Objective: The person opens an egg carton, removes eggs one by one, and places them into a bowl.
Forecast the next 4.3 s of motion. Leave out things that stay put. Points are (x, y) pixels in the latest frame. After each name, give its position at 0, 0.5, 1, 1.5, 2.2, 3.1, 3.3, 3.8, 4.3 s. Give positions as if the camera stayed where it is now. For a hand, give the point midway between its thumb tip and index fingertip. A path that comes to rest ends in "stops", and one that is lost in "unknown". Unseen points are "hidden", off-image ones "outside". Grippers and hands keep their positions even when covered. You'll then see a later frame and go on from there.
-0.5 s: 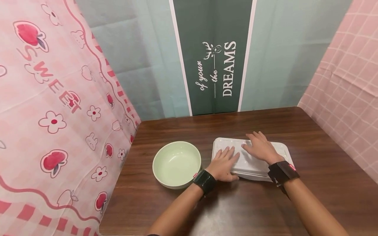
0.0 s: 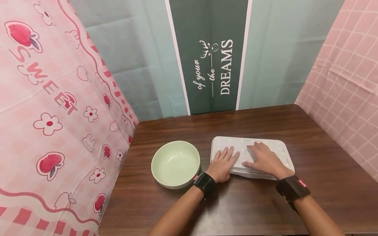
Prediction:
right hand: (251, 156) (258, 168) (264, 166) (263, 165) (264, 166) (265, 169) (264, 171) stops

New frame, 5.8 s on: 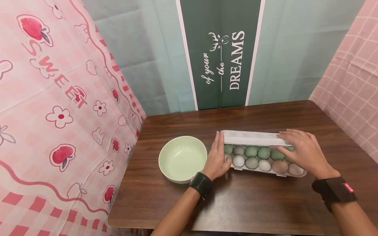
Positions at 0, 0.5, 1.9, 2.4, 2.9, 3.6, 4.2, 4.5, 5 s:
white plastic egg carton: (263, 152) (262, 149) (260, 138) (260, 139) stops
left hand: (229, 146) (230, 149) (235, 158) (236, 159) (234, 160) (189, 145) (170, 148) (167, 150) (166, 154)
right hand: (283, 143) (283, 125) (302, 113) unknown

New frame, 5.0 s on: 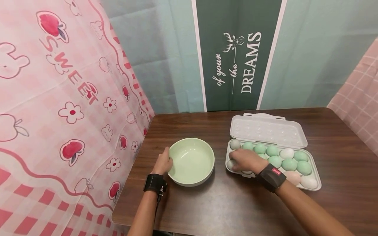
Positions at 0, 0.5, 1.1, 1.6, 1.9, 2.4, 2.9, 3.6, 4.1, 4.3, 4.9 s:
pale grey egg: (232, 165) (231, 162) (212, 147) (190, 165) (189, 171) (190, 172) (179, 167) stops
mint green egg: (234, 154) (234, 154) (234, 154) (234, 154) (234, 154) (234, 154) (234, 154) (234, 154) (231, 153) (232, 153) (232, 146)
right hand: (240, 167) (237, 166) (217, 150) (198, 170) (197, 174) (200, 174) (200, 152) (234, 149) (237, 157) (239, 157) (236, 148)

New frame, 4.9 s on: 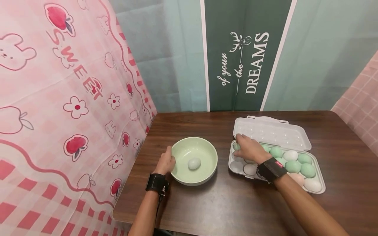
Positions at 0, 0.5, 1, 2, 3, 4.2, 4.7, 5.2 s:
mint green egg: (237, 146) (209, 153) (200, 170) (199, 163) stops
pale grey egg: (239, 146) (239, 146) (239, 146) (239, 146) (237, 147) (236, 140) (210, 149) (198, 170)
right hand: (240, 149) (211, 156) (204, 173) (204, 156) (240, 145) (239, 142) (211, 154) (202, 174)

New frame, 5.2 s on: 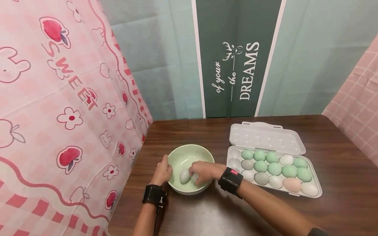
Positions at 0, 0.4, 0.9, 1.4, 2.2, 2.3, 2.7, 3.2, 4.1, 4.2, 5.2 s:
pale grey egg: (196, 177) (196, 180) (197, 177) (191, 169) stops
mint green egg: (247, 155) (247, 155) (247, 155) (247, 155) (245, 153) (245, 153) (244, 153) (244, 152) (223, 147) (214, 151) (191, 179)
right hand: (200, 181) (200, 185) (201, 174) (219, 154) (249, 152) (249, 152) (249, 154) (249, 155) (226, 152) (218, 156) (195, 185)

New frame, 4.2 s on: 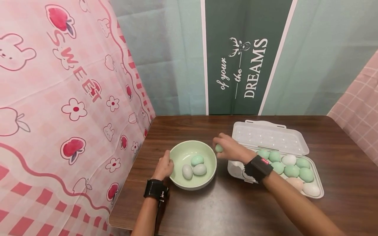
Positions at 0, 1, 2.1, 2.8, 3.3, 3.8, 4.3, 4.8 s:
mint green egg: (219, 148) (194, 175) (202, 171) stops
right hand: (221, 153) (197, 181) (206, 161) (238, 157) (252, 162) (254, 164) (252, 162) (247, 157)

